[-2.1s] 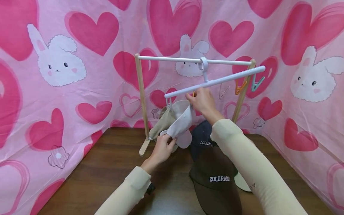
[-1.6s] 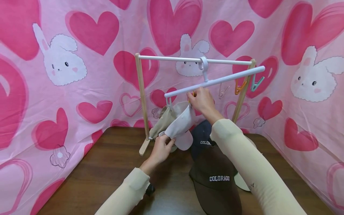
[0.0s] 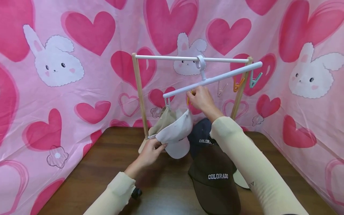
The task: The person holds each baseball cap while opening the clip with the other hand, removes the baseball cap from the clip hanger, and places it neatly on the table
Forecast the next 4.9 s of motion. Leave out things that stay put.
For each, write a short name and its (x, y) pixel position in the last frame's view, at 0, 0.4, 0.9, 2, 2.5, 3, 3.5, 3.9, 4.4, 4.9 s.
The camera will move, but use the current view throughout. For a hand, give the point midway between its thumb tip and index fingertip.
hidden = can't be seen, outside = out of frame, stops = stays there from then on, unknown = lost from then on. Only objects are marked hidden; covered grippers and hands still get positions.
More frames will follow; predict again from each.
white Colorado baseball cap: (176, 133) (176, 137) (173, 145) (166, 159) (166, 167) (169, 170) stops
khaki Colorado baseball cap: (162, 122) (162, 122) (162, 122) (162, 122) (162, 122) (162, 122) (162, 122) (165, 129) (156, 123) (157, 122)
left hand: (168, 144) (166, 148) (164, 154) (150, 173) (146, 178) (149, 163) (154, 142) (157, 140) (153, 134) (153, 133)

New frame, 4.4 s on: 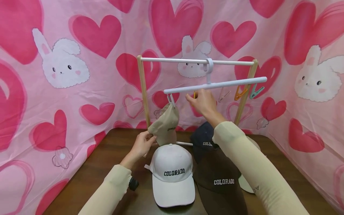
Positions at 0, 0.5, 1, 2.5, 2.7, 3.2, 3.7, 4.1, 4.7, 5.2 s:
khaki Colorado baseball cap: (165, 125) (166, 124) (167, 123) (170, 125) (170, 125) (170, 125) (169, 127) (167, 129) (165, 130) (166, 132)
white hanger with colored clips: (212, 85) (213, 86) (213, 87) (220, 87) (220, 87) (221, 87) (222, 87) (224, 87) (224, 87) (219, 86)
left hand: (157, 136) (157, 135) (157, 134) (160, 136) (160, 136) (159, 136) (155, 138) (154, 138) (151, 138) (150, 139)
right hand: (191, 99) (191, 98) (189, 99) (175, 98) (174, 98) (176, 98) (176, 97) (174, 98) (177, 100) (182, 105)

